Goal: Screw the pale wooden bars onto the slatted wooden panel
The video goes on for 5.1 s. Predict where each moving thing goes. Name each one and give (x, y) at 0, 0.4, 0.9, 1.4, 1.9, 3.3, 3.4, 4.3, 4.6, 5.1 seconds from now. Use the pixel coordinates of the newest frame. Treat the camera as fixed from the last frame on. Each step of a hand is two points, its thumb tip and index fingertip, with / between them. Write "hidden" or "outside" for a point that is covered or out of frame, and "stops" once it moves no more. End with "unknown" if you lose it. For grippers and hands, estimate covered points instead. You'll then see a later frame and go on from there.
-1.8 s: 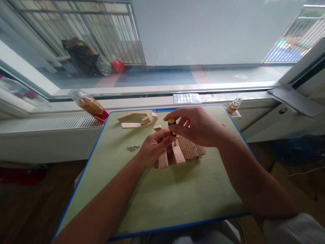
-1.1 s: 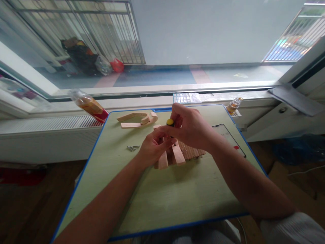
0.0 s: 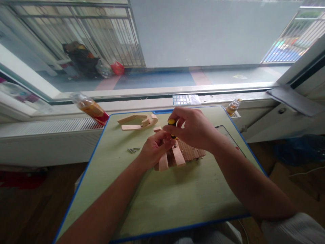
right hand: (166, 128)/(171, 127) (165, 126)/(177, 125) (165, 129)/(168, 121) (172, 128)/(167, 127) (166, 129)/(175, 126) (166, 128)/(177, 126) (167, 128)/(177, 126) (169, 129)/(176, 128) (167, 128)/(178, 126) (169, 130)/(169, 124)

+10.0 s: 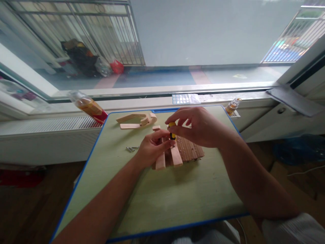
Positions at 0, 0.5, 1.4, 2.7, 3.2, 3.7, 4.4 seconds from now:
right hand: (172, 129)/(167, 128) (166, 129)/(173, 129) (170, 128)/(166, 126) (165, 129)/(171, 124) (168, 129)/(172, 130) (166, 129)/(177, 129) (171, 132)/(166, 131)

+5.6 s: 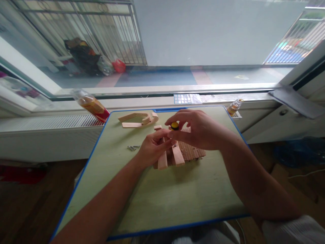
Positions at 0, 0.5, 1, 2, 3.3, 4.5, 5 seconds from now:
right hand: (170, 133)/(166, 128) (167, 131)/(175, 130) (167, 129)/(178, 128) (168, 134)/(175, 130) (171, 131)/(176, 131) (171, 131)/(173, 132) (168, 131)/(176, 130)

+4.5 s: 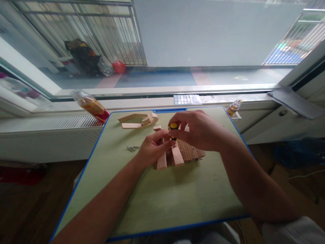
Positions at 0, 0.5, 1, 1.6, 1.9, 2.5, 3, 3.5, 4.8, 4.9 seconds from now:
right hand: (170, 132)/(172, 132) (167, 132)/(174, 131) (166, 131)/(179, 129) (172, 132)/(172, 126) (176, 130)/(170, 128) (171, 130)/(177, 129) (168, 130)/(179, 128) (171, 131)/(169, 130) (169, 133)/(166, 129) (170, 132)/(166, 131)

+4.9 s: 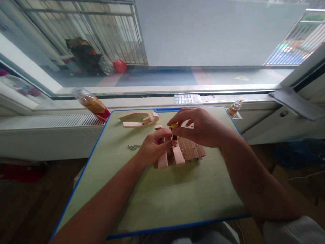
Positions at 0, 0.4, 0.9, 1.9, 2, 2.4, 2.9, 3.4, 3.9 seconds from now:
right hand: (173, 131)/(169, 130) (171, 129)/(174, 130) (169, 128)/(179, 127) (172, 130)/(173, 130) (172, 131)/(175, 130) (170, 129)/(180, 128) (168, 130)/(179, 128) (173, 133)/(172, 131) (170, 132)/(178, 130)

